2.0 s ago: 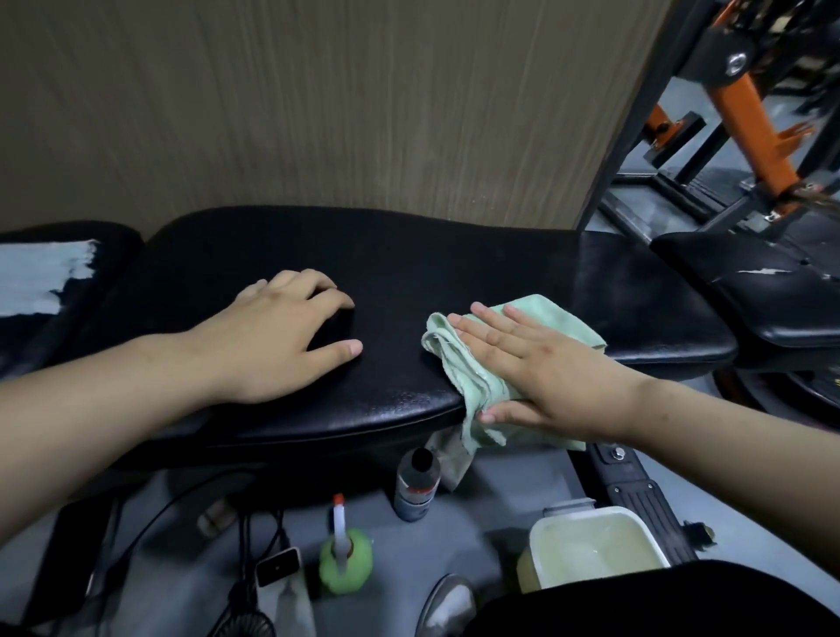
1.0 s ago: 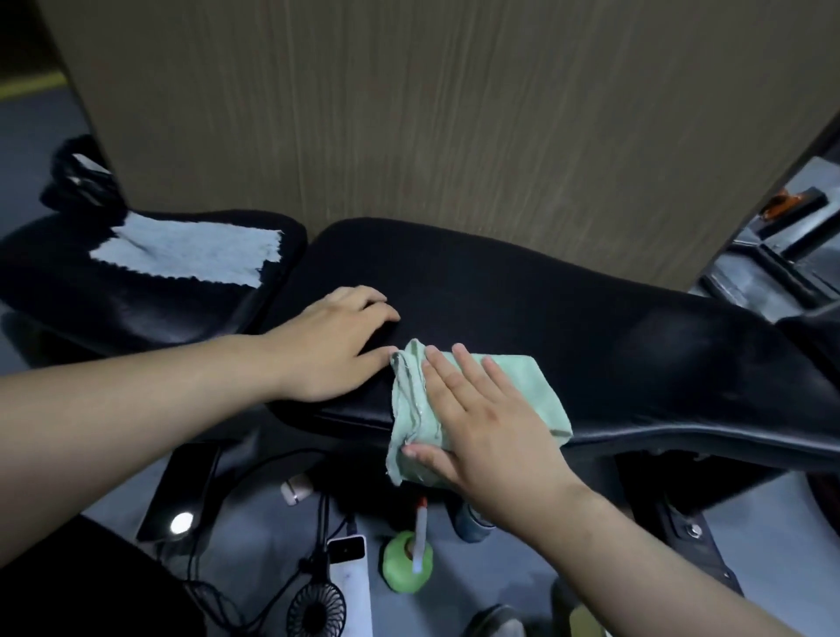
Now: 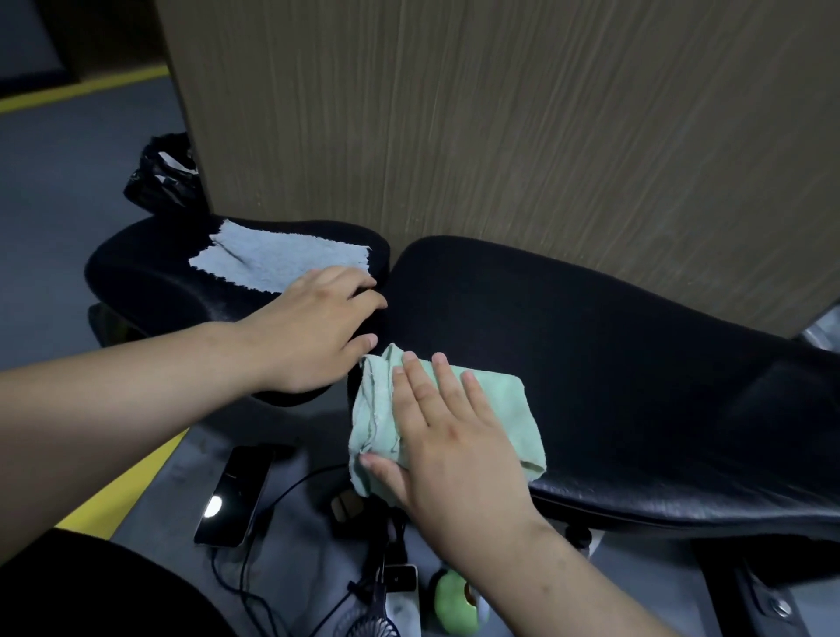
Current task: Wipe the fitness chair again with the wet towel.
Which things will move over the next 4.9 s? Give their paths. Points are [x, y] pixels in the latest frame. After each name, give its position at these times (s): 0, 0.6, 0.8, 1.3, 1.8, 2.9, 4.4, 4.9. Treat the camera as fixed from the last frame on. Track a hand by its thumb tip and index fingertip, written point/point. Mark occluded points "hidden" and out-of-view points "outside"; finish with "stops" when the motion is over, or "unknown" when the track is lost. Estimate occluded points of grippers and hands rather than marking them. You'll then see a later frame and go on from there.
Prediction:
mint green towel: [440, 423] [412, 396] [409, 370] [430, 311] [446, 404] [434, 390] stops
gray frayed cloth: [282, 257] [282, 257] [282, 257] [282, 257] [282, 257] [290, 251] [476, 283] [482, 277]
left hand: [375, 333]/[385, 297] [311, 289]/[320, 260] [304, 285]/[309, 258] [298, 281]/[302, 252] [292, 260]/[304, 256] [231, 204]/[229, 199] [435, 272]/[456, 237] [427, 271]/[436, 253]
right hand: [370, 446]/[411, 381] [336, 385]/[380, 339] [344, 327]/[377, 281] [368, 284]/[398, 248] [376, 365]/[407, 301] [347, 218]/[356, 222] [531, 280]/[528, 259] [488, 287]/[494, 253]

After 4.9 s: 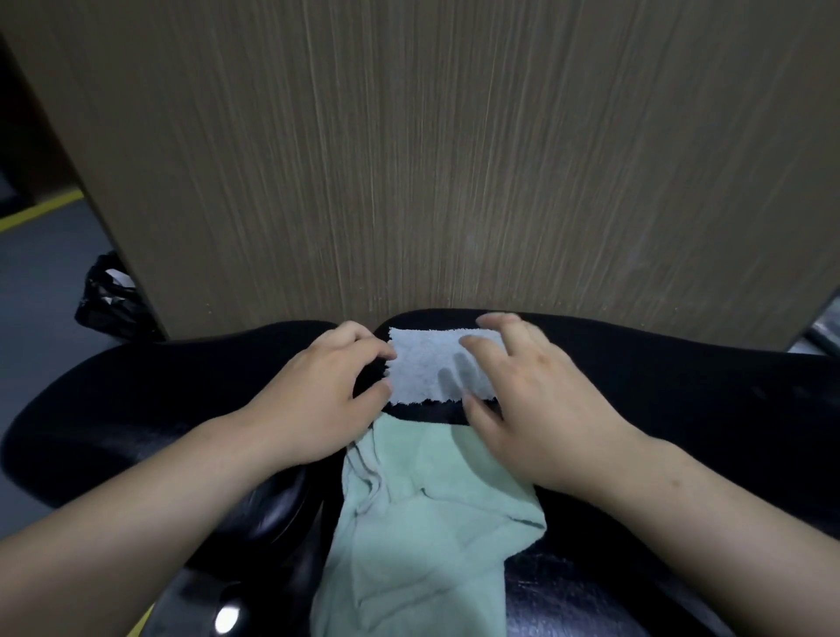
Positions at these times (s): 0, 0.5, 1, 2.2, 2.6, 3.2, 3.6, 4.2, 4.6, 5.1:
mint green towel: [427, 523] [419, 535] [367, 493] [314, 361] [297, 432] [246, 412] [230, 362] [200, 475] [131, 431] [164, 449]
left hand: [393, 376]/[400, 350] [340, 423]/[330, 368] [236, 420]/[223, 372] [155, 405]/[144, 366] [139, 416]/[138, 369] [134, 402]/[145, 374] [108, 401]/[130, 372] [73, 417]/[62, 373] [26, 401]/[42, 379] [37, 430]/[35, 385]
right hand: [463, 388]/[463, 343] [361, 558]/[385, 434] [271, 528]/[289, 420] [239, 356]/[275, 314] [233, 438]/[240, 371] [169, 413]/[210, 353] [155, 365]/[188, 322] [51, 517]/[98, 404] outside/[45, 373] [37, 505]/[99, 377]

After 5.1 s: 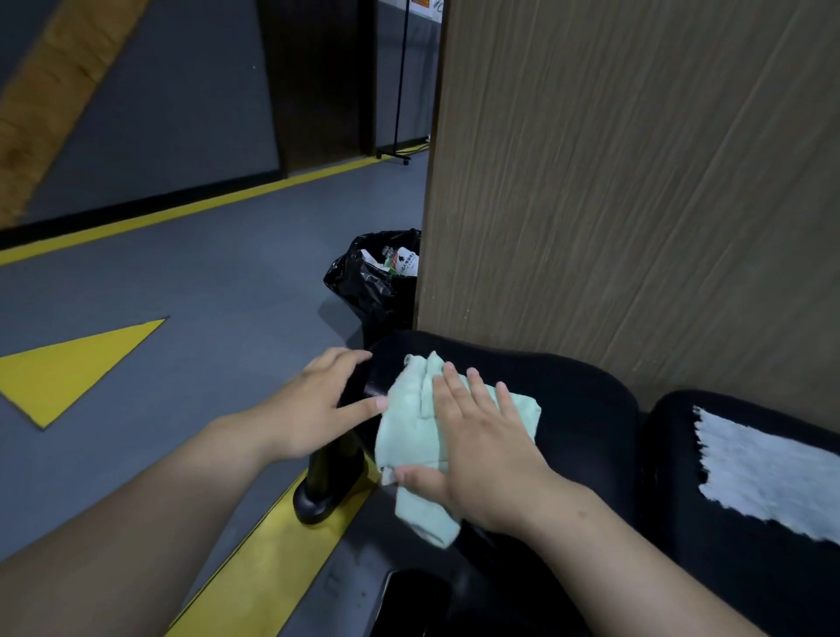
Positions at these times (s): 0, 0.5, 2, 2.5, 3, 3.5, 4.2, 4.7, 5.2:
mint green towel: [440, 440] [432, 432] [478, 360] [545, 373] [573, 387] [586, 445] [563, 538] [531, 515] [424, 439]
left hand: [390, 394]/[372, 348] [359, 366]/[361, 343] [453, 375]/[419, 324] [495, 417]/[473, 356] [515, 438]/[486, 373] [504, 434]/[481, 373] [436, 415]/[431, 367] [410, 387]/[403, 356] [350, 374]/[351, 354]
right hand: [395, 464]/[438, 365] [375, 444]/[419, 360] [458, 350]/[466, 358] [530, 361]/[547, 339] [556, 382]/[600, 356] [561, 444]/[610, 390] [518, 552]/[592, 490] [456, 517]/[538, 470] [363, 450]/[427, 391]

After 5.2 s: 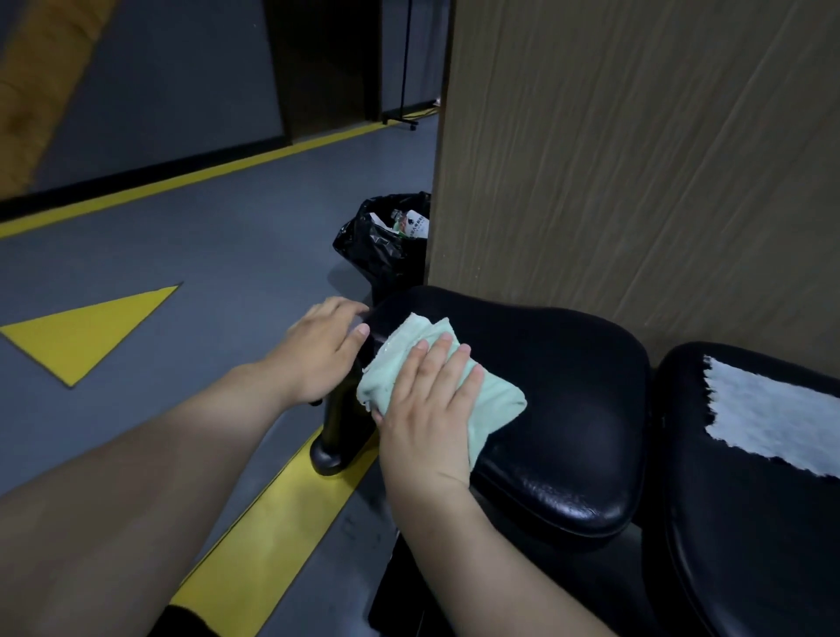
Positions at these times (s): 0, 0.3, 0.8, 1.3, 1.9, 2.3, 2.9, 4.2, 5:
mint green towel: [436, 384] [414, 367] [471, 416] [392, 349] [407, 301] [503, 313] [556, 402] [569, 407] [569, 380]
left hand: [363, 324]/[364, 307] [355, 330]/[353, 310] [370, 341]/[357, 313] [338, 324]/[334, 304] [396, 361]/[378, 314] [398, 367]/[375, 317] [440, 338]/[421, 311] [538, 408]/[547, 341] [761, 359]/[747, 335]
right hand: [377, 394]/[439, 337] [363, 383]/[416, 320] [407, 456]/[464, 371] [343, 367]/[365, 297] [387, 292]/[399, 292] [482, 295]/[489, 311] [517, 396]/[550, 338] [588, 459]/[597, 373] outside

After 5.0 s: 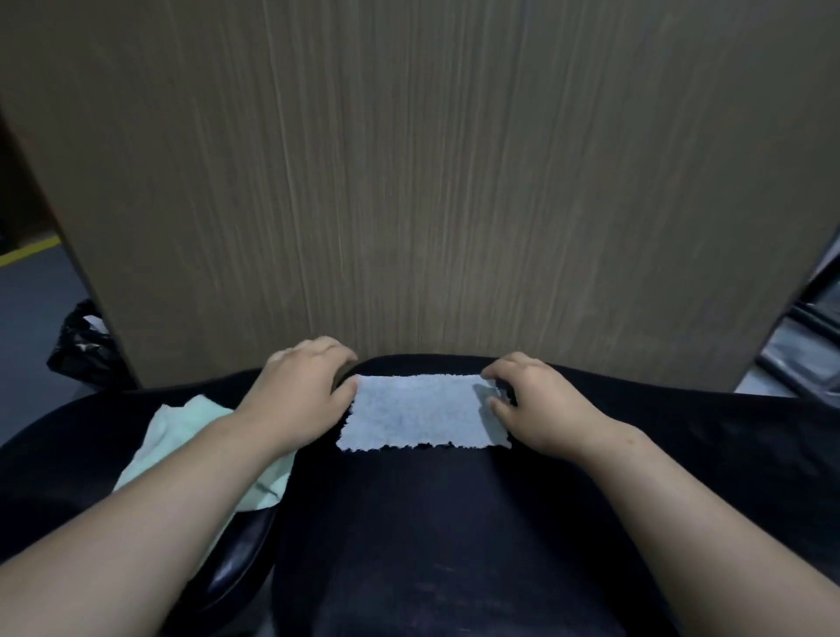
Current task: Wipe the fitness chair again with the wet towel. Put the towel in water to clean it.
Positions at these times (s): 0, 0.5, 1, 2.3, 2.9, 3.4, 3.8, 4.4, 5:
gray frayed cloth: [423, 411] [426, 412] [435, 387] outside outside outside outside outside outside
left hand: [357, 369]/[357, 351] [391, 377]/[379, 364] [385, 359]/[374, 360] outside outside outside outside outside outside
right hand: [489, 393]/[482, 370] [470, 375]/[469, 347] [486, 346]/[491, 349] outside outside outside outside outside outside

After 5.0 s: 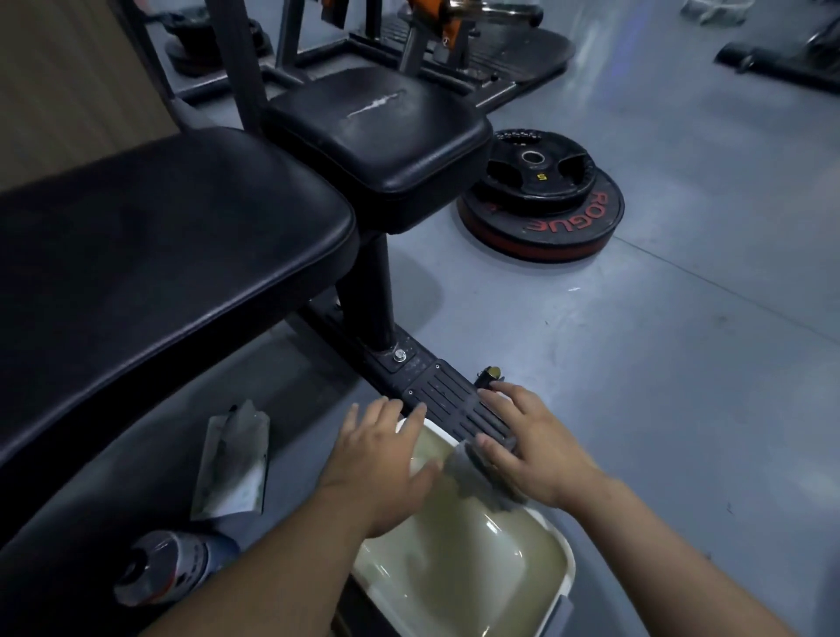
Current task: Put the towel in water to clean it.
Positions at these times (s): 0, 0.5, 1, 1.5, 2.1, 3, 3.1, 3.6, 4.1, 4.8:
left hand: [441, 454]/[423, 399] [453, 430]/[448, 341] unknown
right hand: [480, 434]/[481, 390] [492, 432]/[491, 356] [43, 578]/[137, 272] unknown

